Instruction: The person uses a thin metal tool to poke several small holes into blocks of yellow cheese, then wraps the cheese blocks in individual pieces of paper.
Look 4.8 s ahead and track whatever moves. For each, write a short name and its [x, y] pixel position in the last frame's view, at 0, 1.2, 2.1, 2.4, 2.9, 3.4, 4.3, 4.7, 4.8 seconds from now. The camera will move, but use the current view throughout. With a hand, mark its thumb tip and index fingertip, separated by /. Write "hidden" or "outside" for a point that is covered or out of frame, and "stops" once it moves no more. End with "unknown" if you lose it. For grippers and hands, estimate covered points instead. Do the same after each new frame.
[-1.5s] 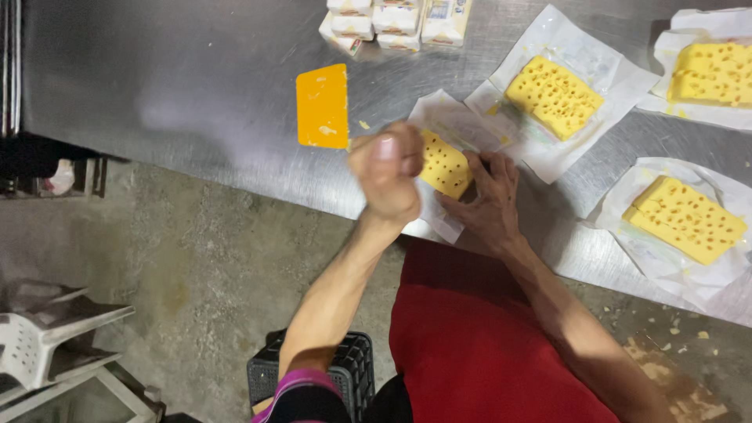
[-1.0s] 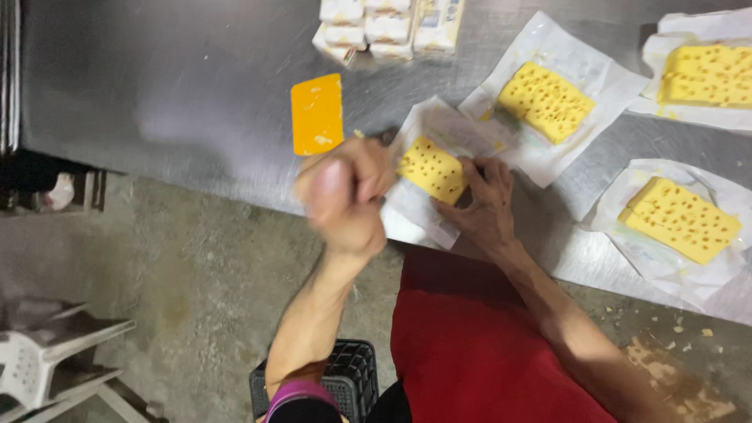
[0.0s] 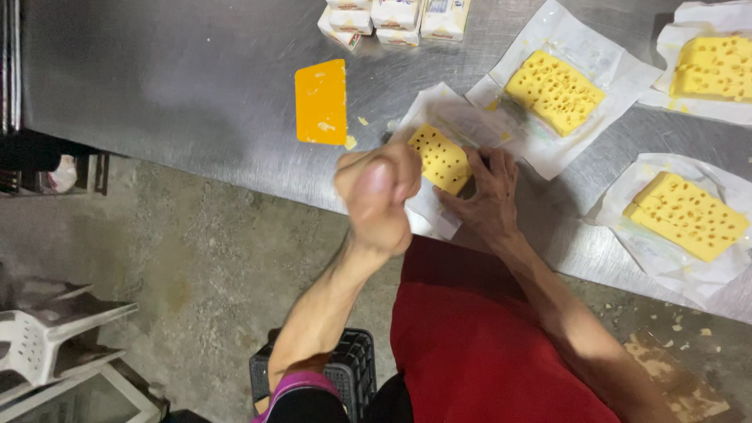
thin metal poking tool: hidden hidden hidden hidden [437, 131] [414, 140] [373, 157] [293, 205] [288, 200]
yellow cheese block: [441, 159] [458, 173] [446, 162] [443, 164] [443, 160] [438, 158] [437, 154] [422, 171] [423, 166]
white wrapping paper: [442, 116] [445, 110] [442, 115] [449, 121] [446, 118] [441, 113] [425, 169] [413, 179] [411, 176]
left hand: [379, 168]/[387, 199] [427, 133]/[430, 169] [388, 133]/[402, 175] [396, 102]/[409, 151] [383, 125]/[403, 162] [385, 112]/[397, 154] [277, 157]/[322, 185] [143, 230]/[243, 242] [156, 224]/[252, 241]
right hand: [438, 193]/[461, 150] [442, 192]/[465, 150] [437, 191]/[463, 149] [438, 194]/[463, 151] [440, 192]/[464, 152] [435, 193]/[462, 149] [437, 194]/[464, 148] [435, 202]/[425, 146] [432, 208]/[437, 144]

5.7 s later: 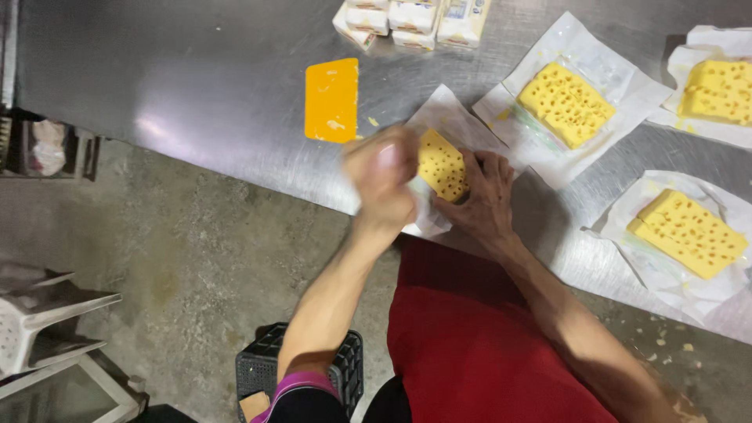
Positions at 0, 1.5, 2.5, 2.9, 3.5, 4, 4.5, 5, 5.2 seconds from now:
thin metal poking tool: hidden hidden [434, 145] [435, 146] [423, 153] hidden hidden hidden [419, 159]
white wrapping paper: [444, 125] [430, 176] [430, 189] [434, 182] [432, 179] [440, 191] [443, 180] [432, 178] [433, 174]
left hand: [364, 165]/[382, 195] [379, 96]/[399, 146] [383, 131]/[404, 173] [378, 128]/[394, 172] [363, 127]/[381, 168] [399, 100]/[413, 143] [383, 153]/[399, 192] [374, 129]/[393, 170] [353, 141]/[372, 184]

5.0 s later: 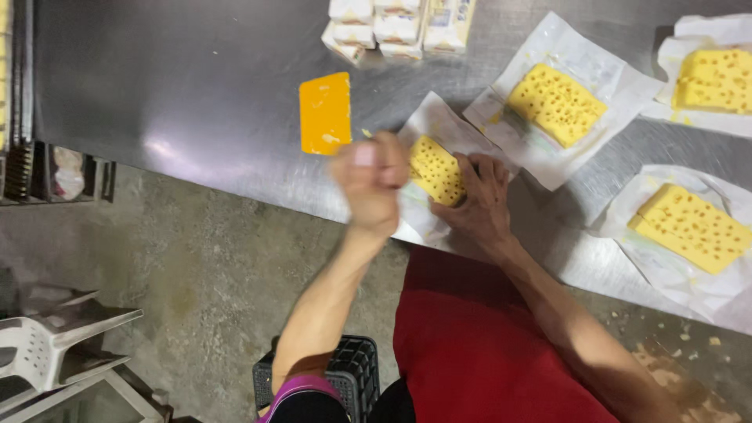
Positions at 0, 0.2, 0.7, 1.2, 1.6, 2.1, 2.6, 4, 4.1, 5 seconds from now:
thin metal poking tool: hidden [399, 175] hidden hidden hidden hidden [425, 167] [334, 178] [337, 171] [286, 145]
yellow cheese block: [436, 170] [434, 171] [449, 181] [452, 182] [440, 170] [450, 175] [440, 173] [436, 161] [440, 163] [430, 165]
white wrapping paper: [425, 186] [425, 182] [443, 127] [439, 126] [436, 125] [439, 125] [432, 183] [425, 164] [425, 164] [418, 167]
left hand: [352, 148]/[377, 185] [332, 161]/[357, 198] [411, 134]/[422, 170] [425, 148]/[428, 184] [392, 171]/[404, 203] [423, 166]/[428, 146] [376, 139]/[390, 178] [162, 209]/[262, 217] [167, 198]/[262, 206] [360, 92]/[337, 109]
right hand: [434, 204]/[454, 157] [433, 205]/[454, 158] [435, 205]/[458, 155] [433, 202]/[457, 154] [433, 204]/[455, 152] [434, 202]/[459, 153] [434, 201]/[455, 154] [425, 209]/[465, 138] [438, 202]/[486, 136] [439, 169]/[454, 159]

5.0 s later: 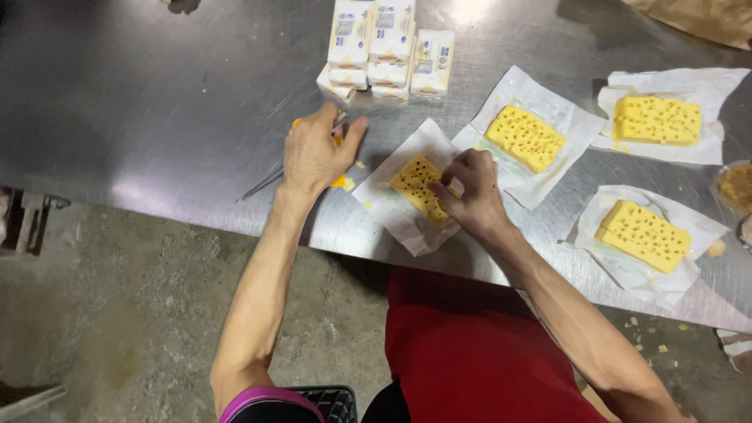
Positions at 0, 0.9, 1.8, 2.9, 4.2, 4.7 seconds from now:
thin metal poking tool: [280, 174] [295, 126] [295, 126] [295, 126] hidden hidden
yellow cheese block: [422, 188] [426, 188] [423, 192] outside [654, 301] outside
white wrapping paper: [411, 190] [419, 189] [421, 197] outside [653, 289] outside
yellow cheese block: [644, 235] [644, 235] [644, 235] [644, 235] hidden outside
white wrapping paper: [640, 244] [640, 244] [640, 244] [640, 244] hidden outside
left hand: [360, 121]/[337, 138] [366, 199]/[347, 194] [401, 220]/[402, 228] [705, 400]/[700, 401] [615, 231]/[614, 218] outside
right hand: [432, 192]/[444, 182] [480, 209]/[498, 195] [431, 174]/[435, 157] outside/[745, 400] [704, 312]/[676, 280] outside

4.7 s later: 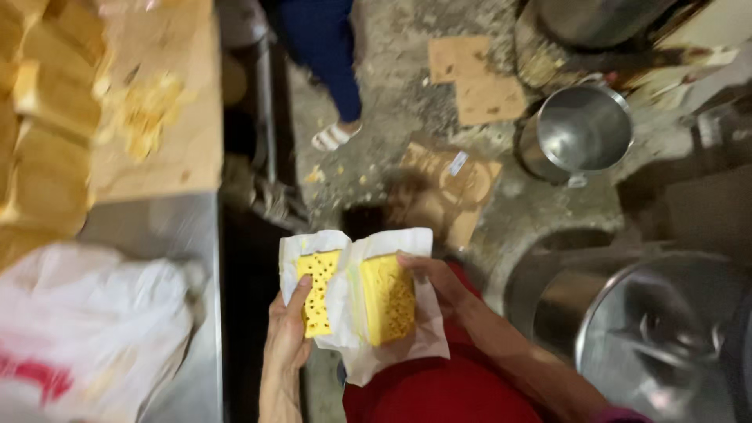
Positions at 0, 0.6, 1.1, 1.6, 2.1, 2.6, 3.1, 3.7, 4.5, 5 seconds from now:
yellow cheese block: [389, 300] [585, 38] outside outside outside outside outside outside outside hidden
white wrapping paper: [394, 308] [595, 48] outside outside outside outside outside outside outside outside
yellow cheese block: [317, 291] outside outside outside outside outside outside hidden hidden hidden
white wrapping paper: [317, 288] [465, 1] outside outside outside outside outside hidden hidden hidden
left hand: [307, 280]/[319, 270] outside outside outside outside outside outside outside outside outside
right hand: [405, 264]/[382, 272] [621, 14]/[587, 14] outside outside outside outside outside outside outside outside

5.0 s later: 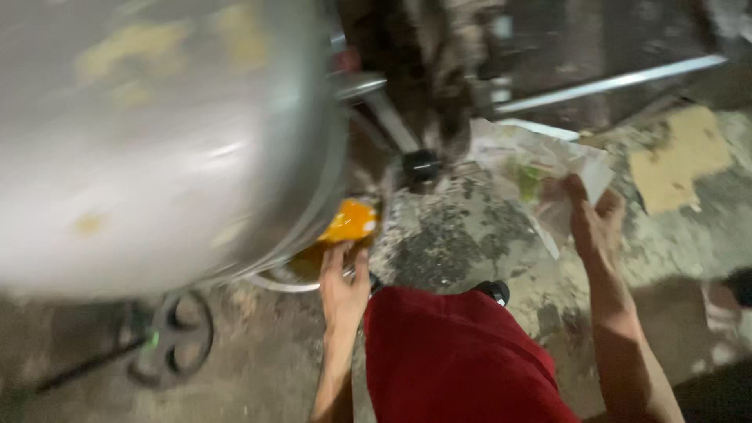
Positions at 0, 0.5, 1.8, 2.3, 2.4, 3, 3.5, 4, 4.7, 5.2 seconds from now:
white wrapping paper: [538, 176] outside outside outside outside outside outside outside stops
left hand: [362, 255]/[348, 243] [522, 236]/[514, 231] outside outside outside outside outside outside outside outside
right hand: [573, 178]/[564, 191] outside outside outside outside outside outside outside outside outside

